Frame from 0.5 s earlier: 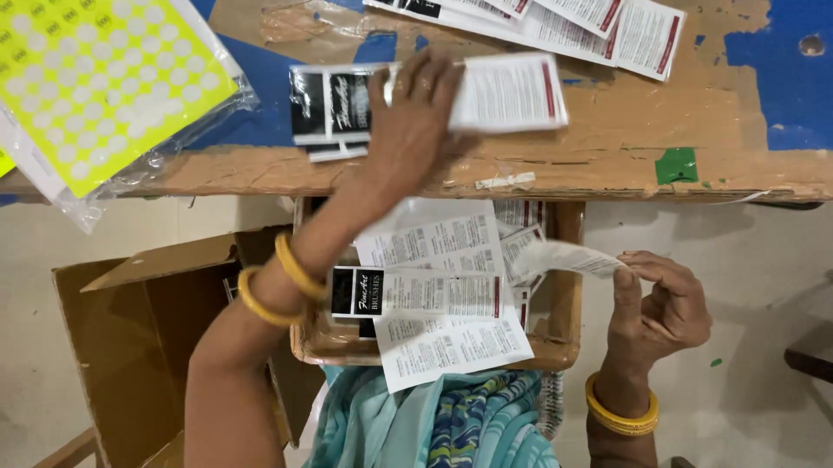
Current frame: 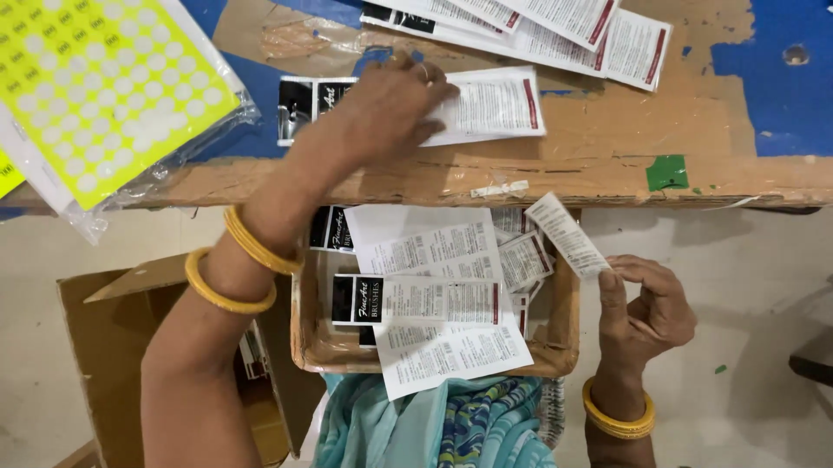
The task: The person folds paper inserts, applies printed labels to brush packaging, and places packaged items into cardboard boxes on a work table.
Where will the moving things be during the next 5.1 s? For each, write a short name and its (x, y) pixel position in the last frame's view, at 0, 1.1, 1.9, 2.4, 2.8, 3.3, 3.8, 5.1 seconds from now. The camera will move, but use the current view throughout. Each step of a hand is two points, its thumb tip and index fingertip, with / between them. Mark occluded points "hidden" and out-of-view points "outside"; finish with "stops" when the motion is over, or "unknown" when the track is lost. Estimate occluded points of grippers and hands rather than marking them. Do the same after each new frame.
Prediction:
white printed label: (568, 237) (566, 242) (467, 228) (448, 207) (431, 142) (424, 120) (421, 121) (410, 130)
black and white brush package: (411, 107) (368, 36) stops
left hand: (438, 131)/(453, 91) (469, 149)/(473, 69) (423, 241)/(418, 221) (397, 230)/(391, 212) (379, 155)/(370, 147) (373, 129)/(331, 89) (375, 133)/(329, 95) (330, 154)/(344, 129)
right hand: (609, 267)/(620, 273) (614, 267)/(630, 271) (524, 239)/(540, 231) (501, 214)/(512, 213) (477, 139)/(491, 144) (464, 121)/(474, 118) (461, 124)/(470, 120) (399, 200)/(428, 94)

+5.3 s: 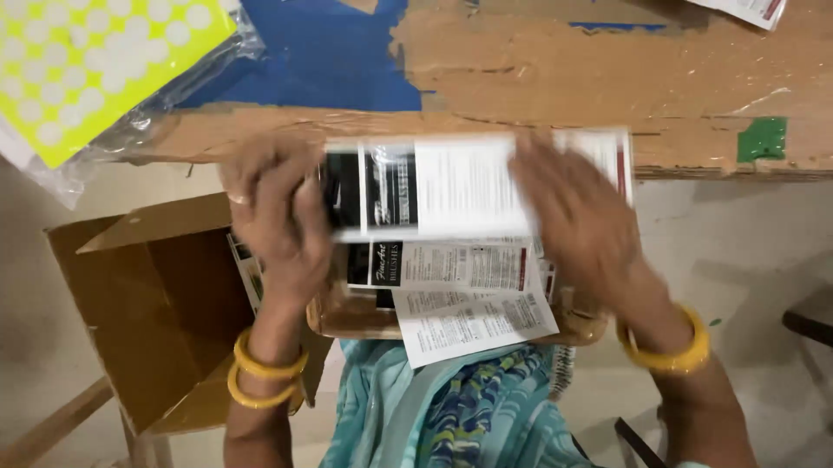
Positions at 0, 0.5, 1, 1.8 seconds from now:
white sheet of printed labels: (460, 212) (452, 202) (449, 207) (433, 201)
left hand: (315, 172)/(319, 151) (507, 175)/(499, 134) (477, 172)/(474, 152) (460, 153)/(461, 128)
right hand: (534, 195)/(520, 158) (515, 203)/(535, 174) (493, 215)/(502, 191) (470, 236)/(471, 239)

